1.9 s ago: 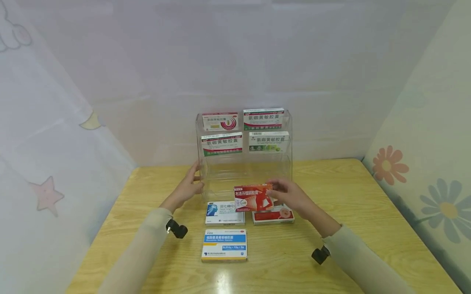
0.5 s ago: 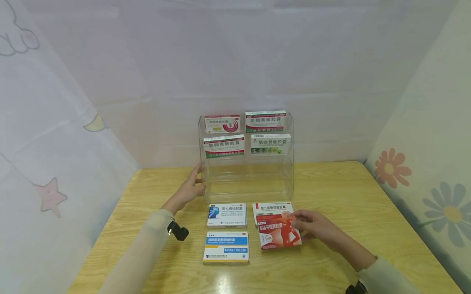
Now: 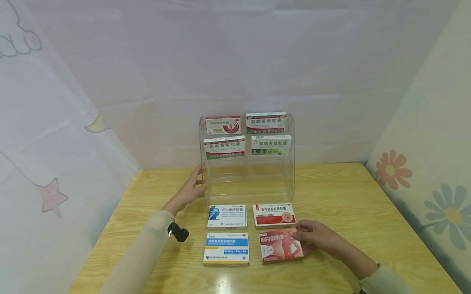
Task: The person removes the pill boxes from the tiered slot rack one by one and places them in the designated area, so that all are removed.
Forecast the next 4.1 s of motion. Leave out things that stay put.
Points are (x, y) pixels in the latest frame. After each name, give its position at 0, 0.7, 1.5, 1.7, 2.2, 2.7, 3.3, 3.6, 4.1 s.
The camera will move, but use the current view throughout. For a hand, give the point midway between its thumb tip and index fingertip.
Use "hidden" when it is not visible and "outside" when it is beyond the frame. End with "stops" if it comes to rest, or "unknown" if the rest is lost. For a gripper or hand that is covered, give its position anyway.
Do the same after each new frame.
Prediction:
right hand: (285, 233) (285, 236) (288, 234) (292, 232) (289, 211) (269, 179) (275, 147) (278, 140) (280, 135)

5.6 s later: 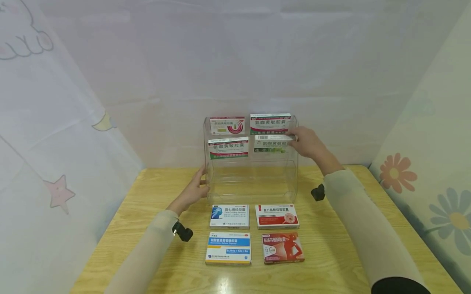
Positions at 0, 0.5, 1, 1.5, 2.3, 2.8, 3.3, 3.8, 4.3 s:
white pill box with green pictures: (274, 144) (274, 140) (278, 138) (286, 148) (301, 169) (308, 187) (322, 207) (328, 217) (326, 218)
right hand: (281, 139) (282, 132) (287, 131) (296, 139) (311, 161) (319, 178) (330, 194) (334, 204) (332, 204)

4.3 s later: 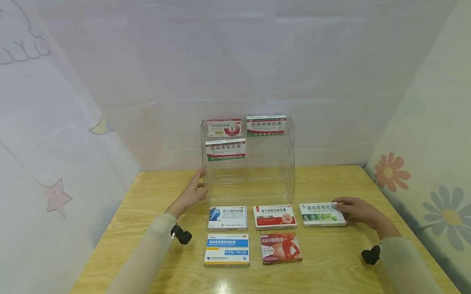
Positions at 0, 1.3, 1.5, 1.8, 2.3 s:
right hand: (327, 203) (287, 164) (279, 159) (265, 151) (253, 143)

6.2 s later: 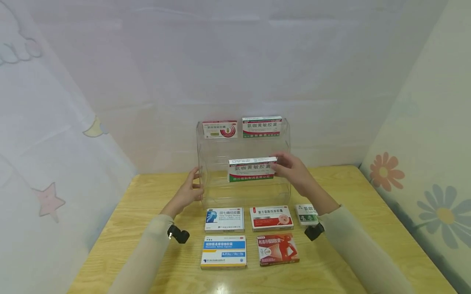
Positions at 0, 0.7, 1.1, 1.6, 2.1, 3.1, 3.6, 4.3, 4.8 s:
white pill box with red and green stripes: (252, 170) (276, 190) (290, 201) (303, 215) (318, 229) (329, 239) stops
right hand: (264, 162) (289, 180) (301, 192) (313, 205) (326, 215) (335, 227) (337, 230) (339, 210) (318, 160)

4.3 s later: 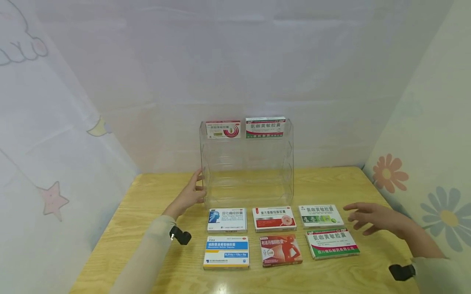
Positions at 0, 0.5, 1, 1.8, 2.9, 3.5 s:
right hand: (342, 212) (321, 161) (303, 132) (286, 119) (276, 120) unknown

